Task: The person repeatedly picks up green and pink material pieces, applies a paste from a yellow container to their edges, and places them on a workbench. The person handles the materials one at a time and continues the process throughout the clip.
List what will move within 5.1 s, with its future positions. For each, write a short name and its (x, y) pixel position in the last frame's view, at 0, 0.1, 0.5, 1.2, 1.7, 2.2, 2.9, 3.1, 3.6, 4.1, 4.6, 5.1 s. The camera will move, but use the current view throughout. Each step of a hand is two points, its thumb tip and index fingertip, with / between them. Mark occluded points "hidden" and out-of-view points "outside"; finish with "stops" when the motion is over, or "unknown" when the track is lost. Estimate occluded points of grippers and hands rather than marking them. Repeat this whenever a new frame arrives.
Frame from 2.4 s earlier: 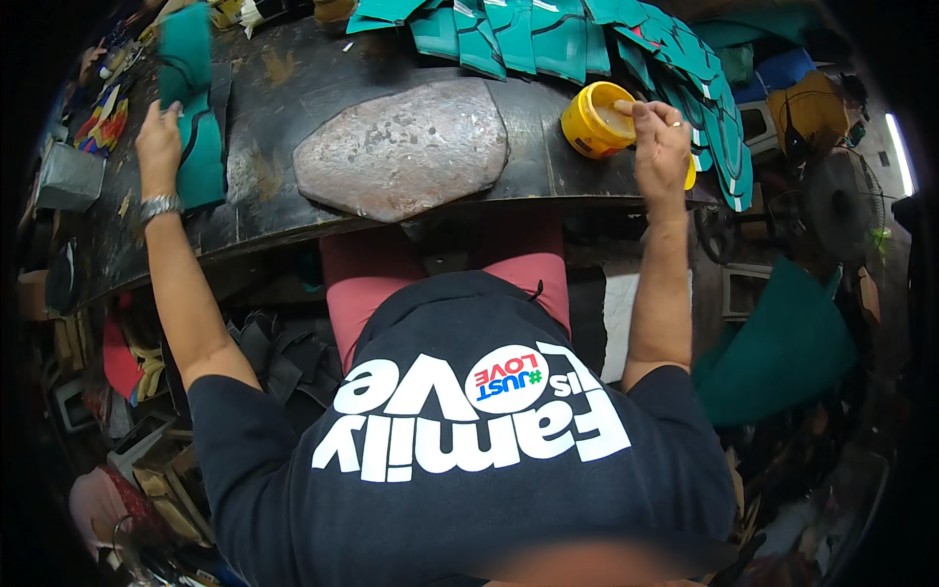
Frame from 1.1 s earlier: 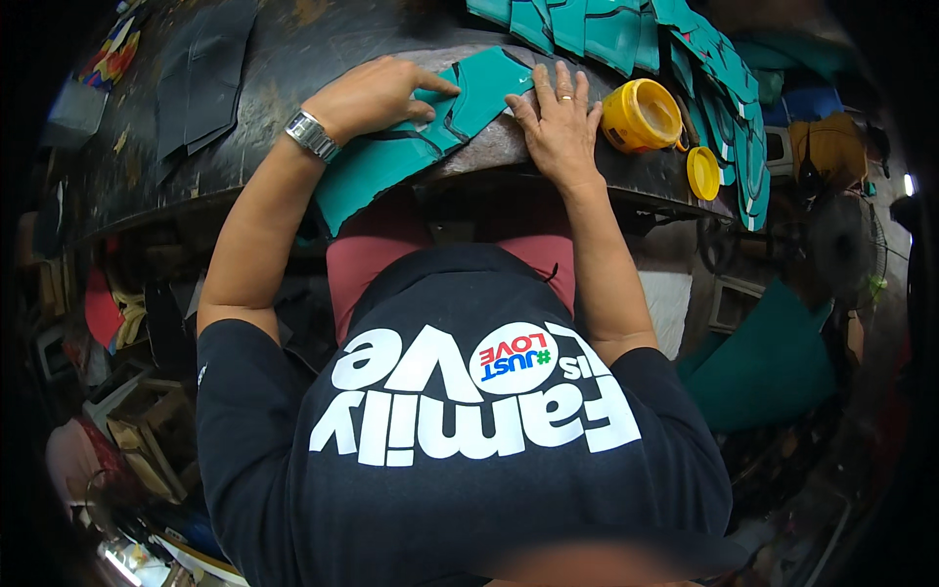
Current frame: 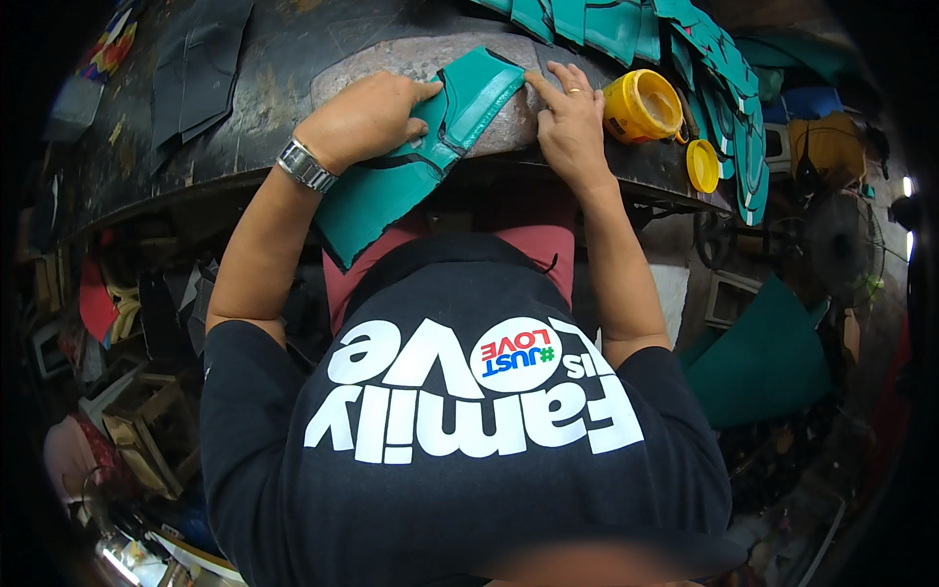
green material piece with black trim: (425, 150) (424, 150) (421, 162) (430, 156) (426, 155) (483, 84) (484, 92) (483, 91) (489, 87) (503, 69) stops
left hand: (419, 127)/(437, 82) (421, 128)/(438, 83) (423, 135)/(438, 93) (420, 134)/(431, 93) (423, 129)/(437, 86) (485, 61)/(500, 27) (453, 95)/(492, 57) (454, 96)/(490, 60) (448, 94)/(485, 59) (477, 70)/(501, 40) (485, 63)/(501, 35) (476, 70)/(502, 37)
right hand: (542, 107)/(526, 73) (537, 104)/(526, 67) (494, 82)/(496, 47) (616, 128)/(605, 86) (655, 150)/(662, 123) (511, 124)/(493, 100) (477, 140)/(483, 93) (469, 161)/(465, 123) (492, 155)/(506, 123) (657, 87)/(668, 117) (570, 110)/(544, 101) (500, 115)/(496, 78)

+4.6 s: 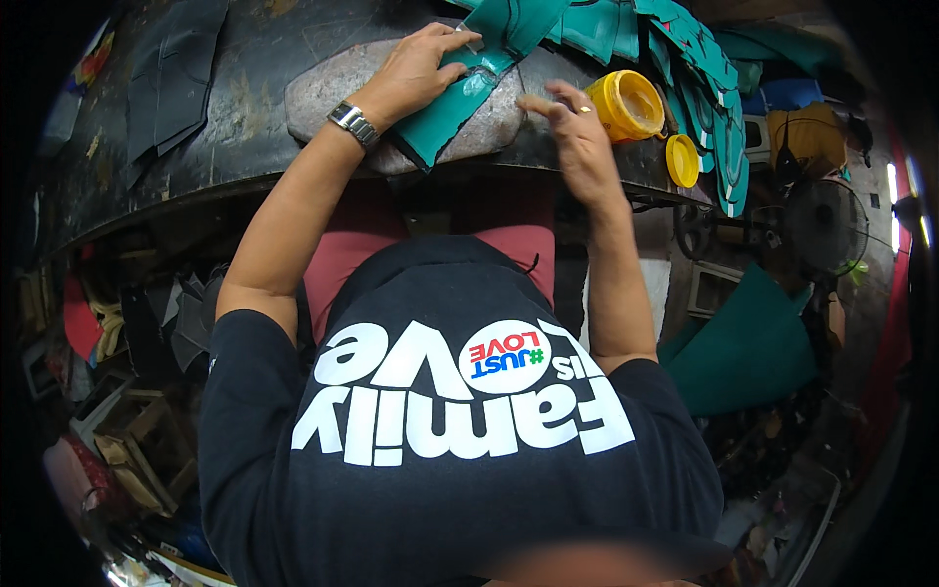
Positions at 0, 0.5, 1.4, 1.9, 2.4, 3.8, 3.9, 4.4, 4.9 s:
green material piece with black trim: (481, 65) (481, 62) (449, 48) (435, 57) (426, 53) (400, 42) outside outside outside
left hand: (462, 64)/(478, 35) (453, 71)/(479, 37) (435, 68)/(430, 13) (427, 84)/(420, 22) (413, 70)/(425, 22) (359, 95)/(372, 39) (341, 71)/(352, 15) outside outside
right hand: (549, 109)/(522, 101) (477, 116)/(473, 79) (460, 167)/(460, 128) (415, 195)/(457, 120) (442, 157)/(437, 106) (503, 110)/(518, 64) (512, 100)/(536, 59) (503, 111)/(532, 70) (503, 115)/(532, 75)

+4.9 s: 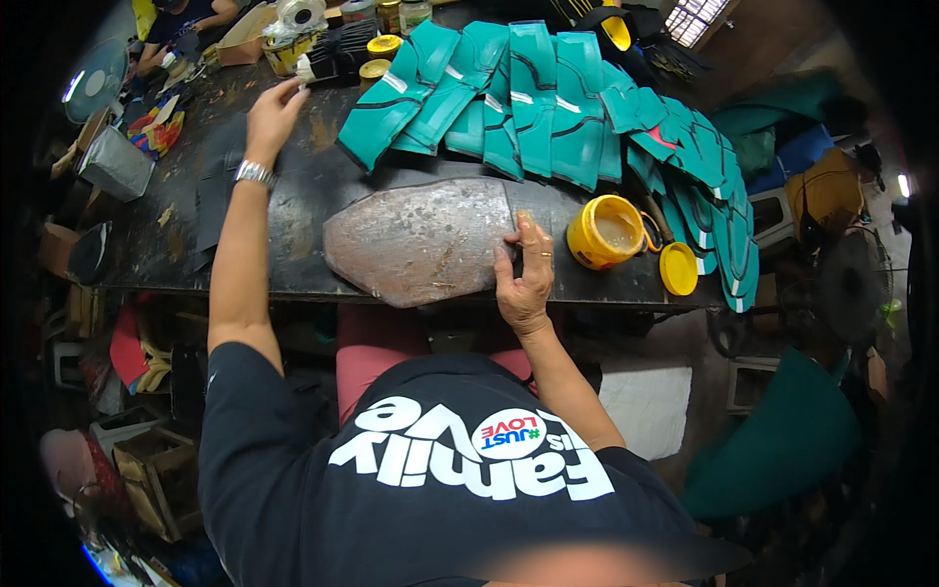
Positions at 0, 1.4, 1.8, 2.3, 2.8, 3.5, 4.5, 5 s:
green and pink material piece: (223, 183) (339, 200) (422, 252) (416, 262) (417, 267) (408, 276) (413, 290) (413, 291)
left hand: (305, 91)/(300, 81) (334, 183)/(308, 115) (425, 245)/(440, 221) (414, 248)/(429, 221) (414, 248)/(431, 220) (406, 261)/(417, 237) (413, 272)/(422, 251) (412, 274)/(421, 251)
right hand: (499, 251)/(519, 214) (633, 191)/(652, 219) (534, 261)/(541, 275) (475, 232)/(507, 189) (442, 309)/(439, 253) (614, 212)/(631, 225) (445, 256)/(487, 204) (423, 259)/(448, 194)

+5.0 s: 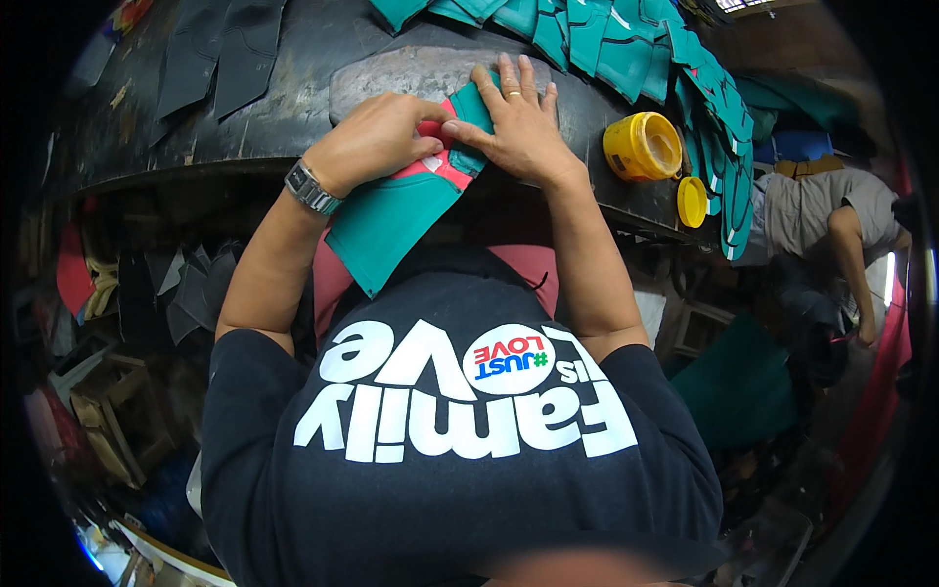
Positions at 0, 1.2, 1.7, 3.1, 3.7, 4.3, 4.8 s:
green and pink material piece: (434, 164) (519, 74) (517, 71) stops
left hand: (435, 145)/(447, 120) (490, 83)/(515, 45) (492, 84)/(517, 51) (477, 83)/(515, 69) (481, 80)/(508, 62) stops
right hand: (446, 131)/(483, 66) (591, 144)/(570, 148) (512, 118)/(523, 72) (428, 159)/(429, 107) (465, 208)/(449, 160) (500, 141)/(504, 112) (512, 111)/(529, 80)

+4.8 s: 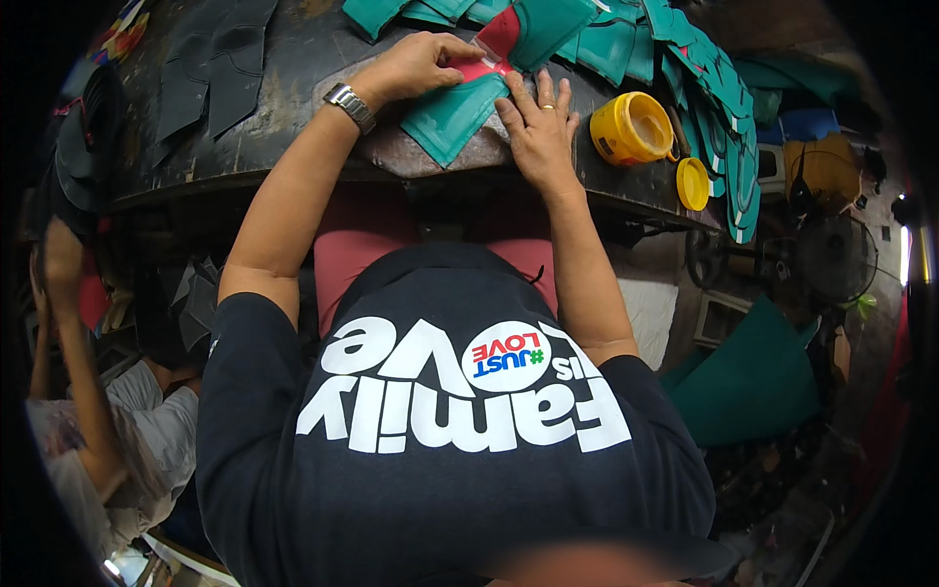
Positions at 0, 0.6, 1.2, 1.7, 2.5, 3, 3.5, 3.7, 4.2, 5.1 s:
green and pink material piece: (493, 62) (492, 63) outside (713, 48) (695, 54) stops
green material piece with black trim: (239, 65) (239, 65) (239, 65) (239, 65) (236, 34) (278, 53) (410, 143) (408, 145) stops
left hand: (460, 79)/(482, 55) (457, 78)/(477, 53) outside (714, 48)/(710, 35) (282, 23)/(261, 5) (271, 15)/outside (423, 120)/(445, 86) (422, 122)/(446, 86) (423, 123)/(446, 88) (420, 127)/(443, 94)
right hand: (495, 106)/(512, 73) (511, 90)/(502, 71) (549, 134)/(562, 116) (511, 157)/(526, 148) (530, 146)/(546, 131) (546, 142)/(557, 120) (517, 92)/(520, 77) (481, 104)/(518, 69) (486, 112)/(517, 64) (510, 167)/(499, 137)

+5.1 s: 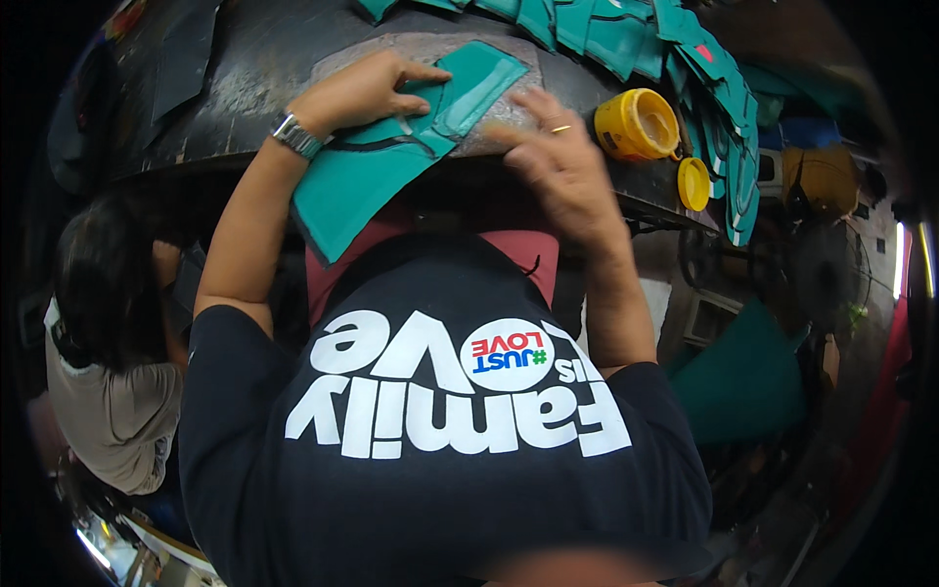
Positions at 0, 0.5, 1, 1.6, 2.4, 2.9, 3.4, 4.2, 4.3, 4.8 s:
green material piece with black trim: (411, 135) (417, 156) (414, 160) (417, 162) (482, 84) (494, 85) (494, 82) (491, 84) (493, 85) (521, 62)
left hand: (422, 111)/(447, 78) (431, 129)/(457, 94) (431, 134)/(452, 101) (438, 134)/(462, 102) (507, 56)/(532, 31) (471, 90)/(517, 40) (467, 87)/(513, 38) (471, 87)/(512, 36) (470, 86)/(510, 36) (495, 51)/(522, 19)
right hand: (515, 156)/(504, 124) (676, 103)/(681, 130) (496, 106)/(522, 77) (456, 114)/(488, 52) (529, 115)/(534, 82) (494, 140)/(512, 88) (496, 148)/(499, 104) (482, 170)/(491, 122) (471, 186)/(474, 139) (652, 112)/(659, 126)

